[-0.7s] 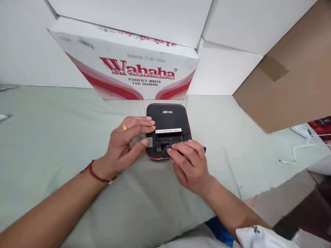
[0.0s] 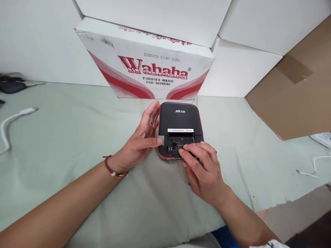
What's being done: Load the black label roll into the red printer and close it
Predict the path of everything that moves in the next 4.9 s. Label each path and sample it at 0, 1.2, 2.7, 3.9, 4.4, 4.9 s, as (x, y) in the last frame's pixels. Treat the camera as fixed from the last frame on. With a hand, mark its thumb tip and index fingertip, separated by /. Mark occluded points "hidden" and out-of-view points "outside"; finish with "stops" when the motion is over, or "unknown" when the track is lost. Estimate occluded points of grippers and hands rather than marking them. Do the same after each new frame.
black label roll with white core: (184, 142) (182, 126) (229, 154) stops
black label roll with white core: hidden (201, 162) (202, 161) (181, 121) (182, 121) (167, 126)
left hand: (166, 142)/(162, 101) (167, 137)/(166, 108) stops
right hand: (189, 162)/(176, 152) (189, 121)/(184, 121) (206, 157)/(202, 151) (185, 121)/(181, 113) (184, 120)/(178, 115) (177, 157)/(170, 144)

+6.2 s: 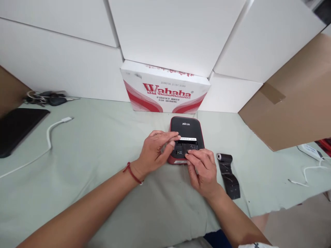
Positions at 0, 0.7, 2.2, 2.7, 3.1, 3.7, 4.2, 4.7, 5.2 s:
black label roll with white core: (224, 158) (224, 158) (224, 158) (226, 154) (203, 143) (185, 134) (176, 135) (183, 133) (185, 146)
black label roll with white core: (188, 147) (188, 146) (209, 157) stops
left hand: (174, 142)/(180, 138) (176, 144)/(170, 110) (174, 140)/(175, 116) (174, 140)/(176, 117) (174, 139)/(175, 115) (175, 140)/(176, 114) (174, 139)/(175, 115) (172, 99)/(178, 96) (162, 129)/(176, 137)
right hand: (191, 161)/(183, 155) (191, 158)/(183, 154) (218, 151)/(215, 147) (226, 158)/(219, 153) (206, 147)/(198, 143) (185, 131)/(180, 127) (190, 157)/(184, 150) stops

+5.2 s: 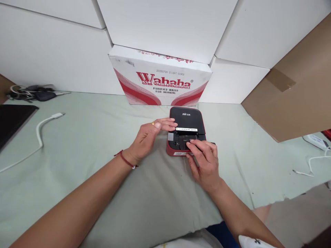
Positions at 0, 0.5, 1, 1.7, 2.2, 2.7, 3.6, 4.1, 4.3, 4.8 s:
black label roll with white core: (185, 141) (187, 142) (184, 127) (189, 126) (232, 138) (227, 147) stops
black label roll with white core: (210, 151) (210, 151) (210, 151) (210, 151) (210, 151) (211, 148) (185, 123) (182, 127) (183, 128) (189, 139)
left hand: (159, 122)/(176, 131) (176, 135)/(177, 112) (175, 138)/(169, 106) (175, 137)/(174, 110) (175, 136)/(174, 108) (173, 136)/(173, 108) (174, 136)/(173, 107) (172, 136)/(174, 111) (170, 113)/(168, 96) (167, 133)/(180, 132)
right hand: (191, 153)/(186, 143) (193, 155)/(187, 144) (194, 155)/(186, 144) (187, 129)/(186, 126) (230, 140)/(229, 140) (210, 148)/(204, 145) (188, 124)/(182, 121) (188, 156)/(182, 145) (190, 154)/(184, 143) (193, 158)/(186, 145)

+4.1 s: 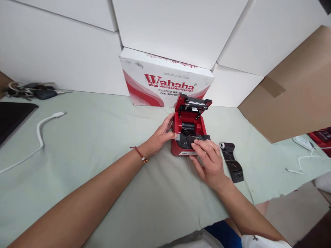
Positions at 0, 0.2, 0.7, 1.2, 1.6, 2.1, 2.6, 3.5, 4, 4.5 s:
black label roll with white core: (227, 147) (227, 147) (227, 147) (227, 147) (227, 147) (227, 147) (227, 147) (232, 150) (193, 126) (192, 129)
black label roll with white core: (188, 127) (190, 127) (195, 138) (194, 140) (192, 128) (190, 128) (196, 139) (209, 163) stops
left hand: (178, 135)/(178, 112) (177, 113)/(173, 97) (175, 132)/(187, 132) (181, 137)/(177, 105) (181, 136)/(173, 109) (180, 137)/(179, 112) stops
right hand: (193, 155)/(190, 144) (196, 153)/(192, 142) (199, 156)/(194, 143) (200, 156)/(194, 143) (201, 155)/(194, 144) (193, 129)/(188, 127) unknown

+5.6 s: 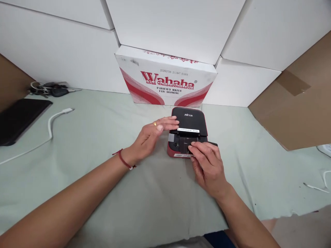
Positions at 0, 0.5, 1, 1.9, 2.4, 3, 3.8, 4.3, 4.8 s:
black label roll with white core: (188, 143) (184, 141) (185, 141) (188, 125) (228, 152) stops
black label roll with white core: (214, 145) (214, 145) (214, 145) (214, 145) (214, 145) (214, 140) (180, 128) (185, 127) (188, 141)
left hand: (163, 123)/(180, 125) (173, 137)/(177, 130) (173, 136)/(167, 106) (175, 135)/(174, 112) (173, 134)/(175, 114) (173, 134)/(175, 114) (174, 134)/(176, 114) (171, 114)/(172, 104) (163, 120)/(177, 121)
right hand: (196, 156)/(186, 145) (196, 156)/(186, 145) (195, 156)/(185, 145) (193, 129)/(190, 125) (229, 150)/(227, 147) (207, 147)/(200, 140) (186, 138)/(179, 132) (191, 156)/(182, 146) (194, 159)/(185, 146)

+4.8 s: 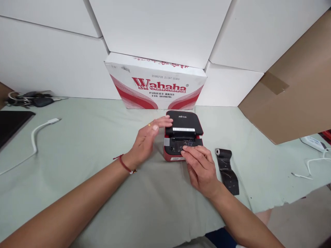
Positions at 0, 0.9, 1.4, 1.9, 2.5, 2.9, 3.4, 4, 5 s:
black label roll with white core: (223, 153) (223, 153) (223, 153) (223, 153) (224, 151) (230, 164) (185, 133) (175, 133) (182, 147)
black label roll with white core: (184, 144) (177, 131) (180, 130) (184, 149) (190, 184) stops
left hand: (158, 125)/(172, 125) (172, 140)/(166, 112) (171, 139)/(171, 115) (171, 139)/(170, 115) (169, 139)/(170, 115) (170, 138)/(171, 115) (170, 139)/(170, 114) (169, 138)/(171, 117) (166, 139)/(175, 133)
right hand: (191, 161)/(181, 149) (190, 162)/(179, 152) (185, 131)/(183, 127) unknown

